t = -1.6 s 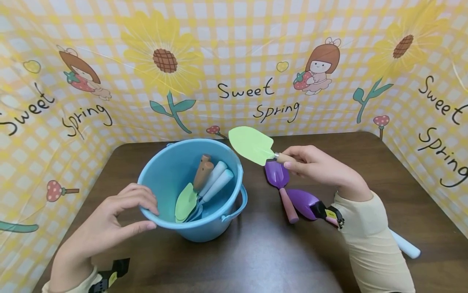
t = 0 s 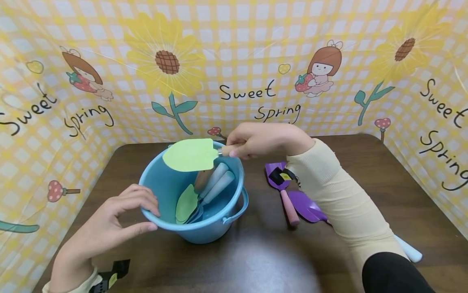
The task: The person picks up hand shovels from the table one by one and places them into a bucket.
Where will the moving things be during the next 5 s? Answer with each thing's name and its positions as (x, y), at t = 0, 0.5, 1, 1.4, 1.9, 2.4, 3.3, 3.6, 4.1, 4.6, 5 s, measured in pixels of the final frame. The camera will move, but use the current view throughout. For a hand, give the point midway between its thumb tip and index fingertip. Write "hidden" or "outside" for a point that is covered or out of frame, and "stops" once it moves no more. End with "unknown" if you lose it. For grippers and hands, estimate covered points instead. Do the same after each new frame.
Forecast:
green shovel with wooden handle: (212, 152) (198, 164) (192, 175) (191, 183) (192, 189) (194, 194) (201, 211) (208, 209) stops
right hand: (226, 156) (211, 164) (203, 169) (197, 174) (191, 181) (190, 184) (189, 191) (189, 191) (198, 177) (226, 158) (272, 158)

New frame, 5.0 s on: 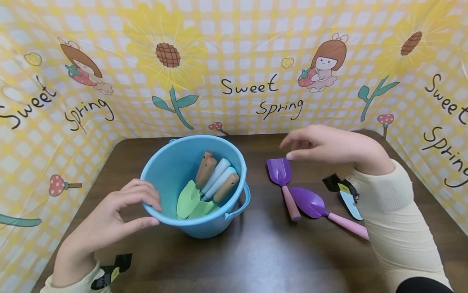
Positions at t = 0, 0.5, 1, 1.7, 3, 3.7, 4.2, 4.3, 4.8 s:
square purple shovel with pink handle: (284, 186) (284, 186) (284, 186) (283, 187) (278, 184) (278, 183) (281, 180) (282, 180) (279, 176)
right hand: (274, 154) (291, 172) (287, 198) (282, 200) (274, 197) (273, 193) (276, 189) (276, 188) (276, 184)

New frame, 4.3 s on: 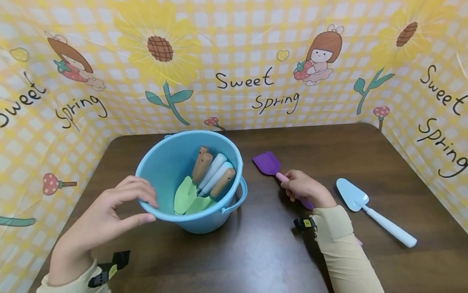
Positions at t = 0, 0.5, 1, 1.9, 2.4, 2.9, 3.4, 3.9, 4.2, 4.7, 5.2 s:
square purple shovel with pink handle: (277, 174) (276, 171) (275, 164) (276, 159) (273, 149) (267, 138) (261, 133) (253, 133) (244, 134) (221, 137) (207, 149)
right hand: (273, 183) (272, 179) (272, 173) (272, 166) (272, 161) (266, 150) (261, 144) (254, 143) (246, 144) (230, 145) (217, 149)

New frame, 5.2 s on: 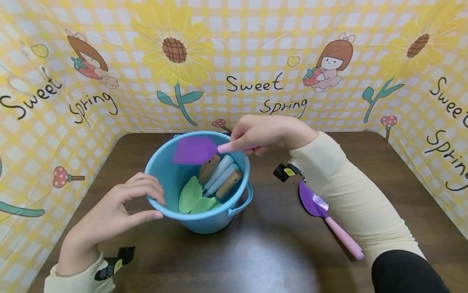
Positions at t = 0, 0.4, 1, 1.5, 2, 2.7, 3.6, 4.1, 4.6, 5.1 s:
square purple shovel with pink handle: (218, 150) (210, 161) (198, 177) (197, 184) stops
right hand: (228, 150) (218, 156) (200, 169) (192, 179) (192, 180) (195, 167) (272, 136) (310, 153) (324, 173) (323, 195)

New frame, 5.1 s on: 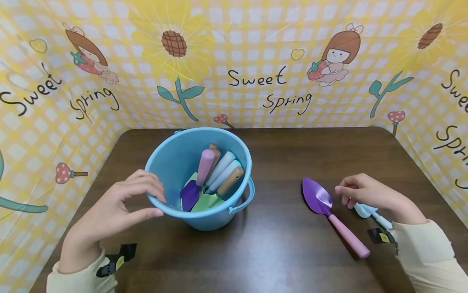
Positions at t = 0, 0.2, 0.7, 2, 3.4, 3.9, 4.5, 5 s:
pointed purple shovel with pink handle: (328, 213) (328, 213) (328, 213) (328, 208) (325, 200) (324, 199) (324, 195) (325, 188)
right hand: (327, 193) (326, 200) (328, 216) (324, 218) (321, 208) (320, 206) (320, 202) (321, 194)

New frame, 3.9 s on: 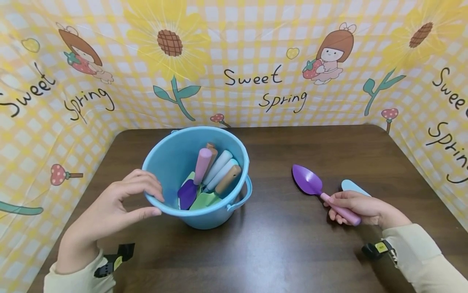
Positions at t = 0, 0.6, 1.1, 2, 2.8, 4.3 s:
pointed purple shovel with pink handle: (320, 194) (320, 189) (320, 181) (313, 162) (293, 146) (226, 150)
right hand: (317, 203) (317, 199) (317, 191) (313, 174) (293, 158) (234, 157)

